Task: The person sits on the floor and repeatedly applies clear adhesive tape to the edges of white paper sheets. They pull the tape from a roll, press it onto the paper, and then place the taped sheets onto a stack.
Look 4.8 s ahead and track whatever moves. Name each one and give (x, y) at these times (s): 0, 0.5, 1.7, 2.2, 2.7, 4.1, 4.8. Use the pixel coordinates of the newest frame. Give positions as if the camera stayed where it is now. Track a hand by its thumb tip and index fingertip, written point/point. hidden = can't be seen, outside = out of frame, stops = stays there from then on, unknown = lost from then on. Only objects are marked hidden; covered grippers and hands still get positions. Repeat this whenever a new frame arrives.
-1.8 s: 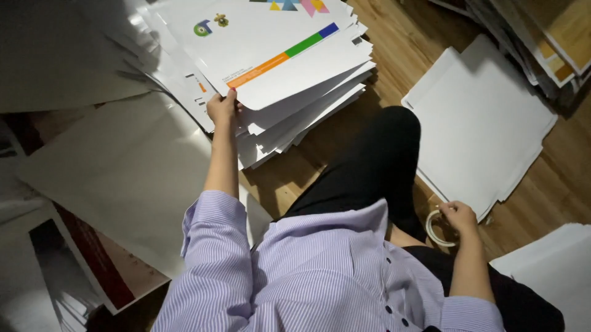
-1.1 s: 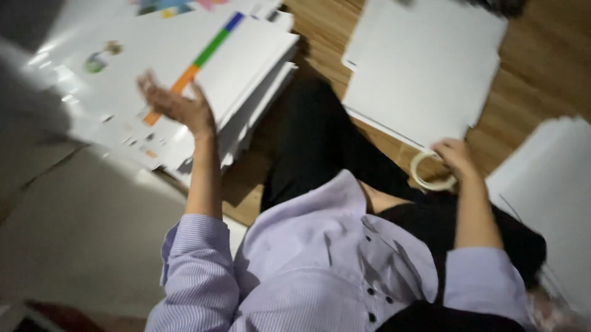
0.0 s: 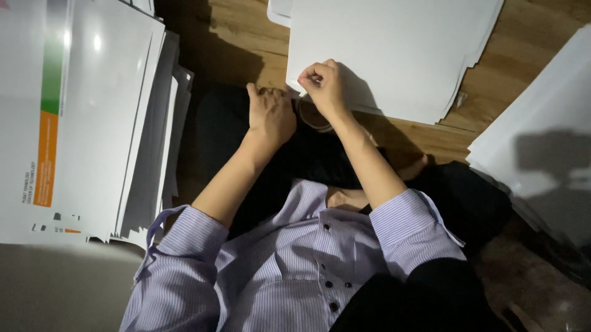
roll of adhesive tape: (315, 113) (307, 110) (310, 109) (464, 127) (471, 133) (454, 136) (461, 137)
left hand: (284, 106)/(280, 96) (291, 103)/(281, 92) (291, 107)/(293, 80) (281, 104)/(285, 83) (286, 111)/(294, 84) (367, 132)/(368, 92) (421, 129)/(458, 108)
right hand: (300, 81)/(302, 79) (299, 76)/(297, 78) (298, 77)/(317, 48) (450, 116)/(448, 115) (461, 109)/(462, 117) (444, 106)/(448, 109) (461, 110)/(455, 113)

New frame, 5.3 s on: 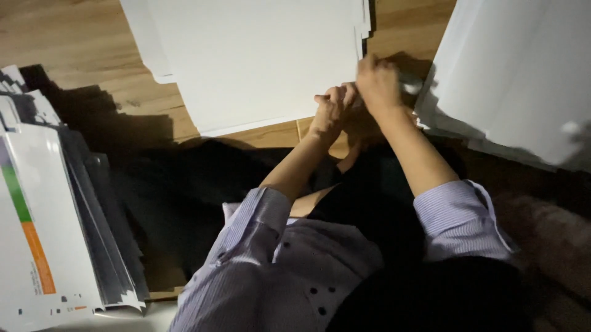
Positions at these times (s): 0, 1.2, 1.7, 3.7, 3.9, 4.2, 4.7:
roll of adhesive tape: (400, 90) hidden (255, 141) hidden (497, 44) (336, 152) (283, 142)
white paper sheet with colorful printed side: (259, 52) (244, 16) (231, 20) hidden outside (137, 68) (97, 129)
left hand: (334, 107)/(353, 92) (179, 96)/(180, 104) (170, 114)/(192, 103) (189, 168)/(199, 141) (171, 117)/(179, 92) outside unknown
right hand: (372, 69)/(369, 62) (253, 143)/(245, 118) (226, 134)/(226, 116) unknown

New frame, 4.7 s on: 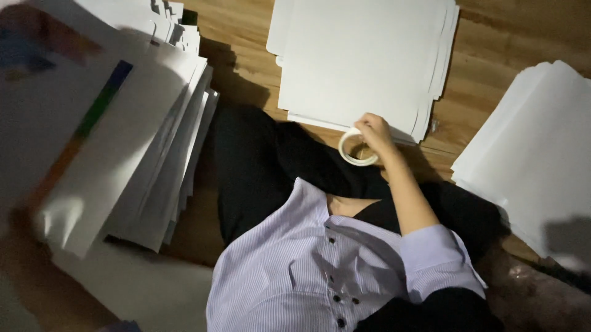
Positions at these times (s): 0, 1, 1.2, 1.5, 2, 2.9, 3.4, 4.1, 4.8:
roll of adhesive tape: (359, 147) (400, 154) (404, 151) (394, 149) (325, 123) (301, 118) (302, 118) hidden hidden
white paper sheet with colorful printed side: (227, 74) (112, 126) stops
white paper sheet with colorful printed side: (360, 57) (380, 55) (377, 56) (378, 45) (363, 70) stops
right hand: (351, 126)/(354, 129) (412, 127)/(426, 124) (417, 123)/(429, 122) (397, 124)/(398, 131) (312, 104)/(315, 102) (297, 97)/(300, 97) (296, 98)/(300, 97) (297, 97)/(300, 97) (295, 96)/(311, 80)

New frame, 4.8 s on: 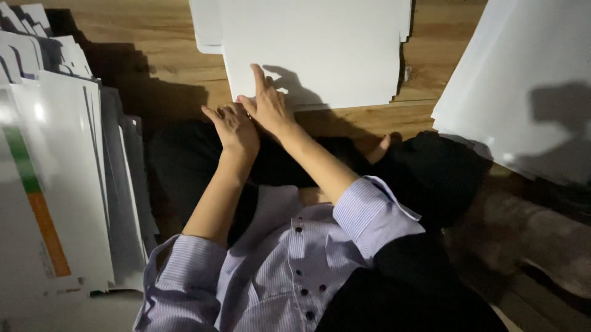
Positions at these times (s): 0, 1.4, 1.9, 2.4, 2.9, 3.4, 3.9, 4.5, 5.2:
roll of adhesive tape: hidden (424, 101) (418, 106) (415, 105) (414, 107) (417, 108) (433, 97) (402, 140) (387, 134)
white paper sheet with colorful printed side: (309, 44) (309, 44) (309, 44) (309, 44) (309, 44) (309, 44) (309, 44) (309, 44) (314, 28)
left hand: (244, 124)/(236, 107) (246, 126)/(235, 100) (243, 126)/(234, 101) (244, 122)/(234, 101) (322, 126)/(300, 89) (378, 129)/(388, 88) (375, 110)/(395, 87) (325, 109)/(313, 85) (231, 81)/(222, 85)
right hand: (239, 96)/(253, 70) (408, 81)/(409, 85) (402, 83)/(403, 88) (397, 82)/(398, 87) (397, 84)/(396, 87) (402, 82)/(402, 88) (398, 85)/(398, 85) (387, 87)/(406, 83) (381, 89)/(386, 98)

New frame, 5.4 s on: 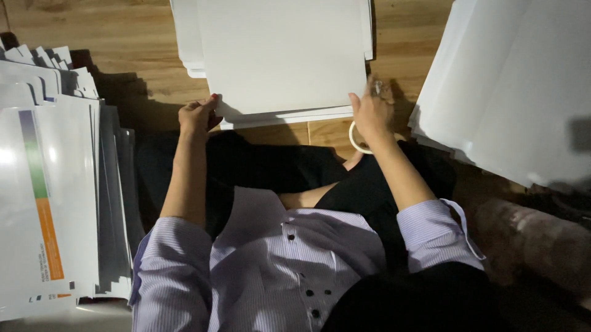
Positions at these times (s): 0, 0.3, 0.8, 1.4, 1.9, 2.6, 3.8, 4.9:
roll of adhesive tape: (367, 136) (346, 133) (306, 128) (285, 113) (472, 55) (304, 134) (262, 128) (242, 129)
white paper sheet with colorful printed side: (284, 49) (286, 46) (289, 45) (283, 34) (318, 43) (7, 172) (35, 187) (35, 187)
left hand: (215, 94)/(211, 105) (217, 88)/(227, 91) (239, 101)/(230, 94) (239, 107)/(224, 97) (212, 123)/(242, 128) outside (233, 139)/(225, 133) (230, 133)/(223, 138)
right hand: (349, 94)/(370, 80) (281, 124)/(287, 95) (248, 127)/(268, 109) (245, 109)/(245, 111) outside (293, 115)/(292, 116) (245, 106)/(250, 110) (228, 108)/(228, 106)

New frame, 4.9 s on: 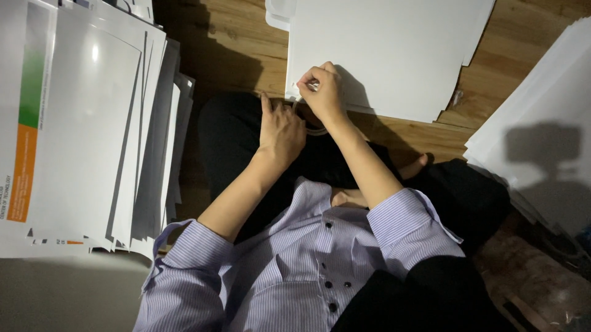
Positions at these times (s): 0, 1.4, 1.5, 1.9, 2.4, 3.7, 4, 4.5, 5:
roll of adhesive tape: (311, 115) (463, 129) (475, 133) (469, 129) (470, 133) (465, 136) (459, 133) (451, 136) (451, 133)
white die-cut paper sheet: (380, 48) (380, 48) (380, 48) (380, 48) (380, 48) (385, 45) (386, 45) (389, 46) (391, 38)
left hand: (303, 120)/(288, 120) (296, 110)/(286, 95) (295, 116)/(283, 94) (289, 108)/(280, 87) (286, 114)/(278, 91) (290, 115)/(282, 88) (289, 109)/(278, 79) (369, 129)/(362, 89) (406, 129)/(429, 106)
right hand: (302, 86)/(304, 84) (451, 114)/(452, 113) (464, 117)/(464, 116) (463, 109)/(463, 112) (461, 109)/(464, 106) (462, 106)/(456, 112) (457, 107)/(452, 111) (448, 109)/(447, 114) (447, 108)/(444, 113)

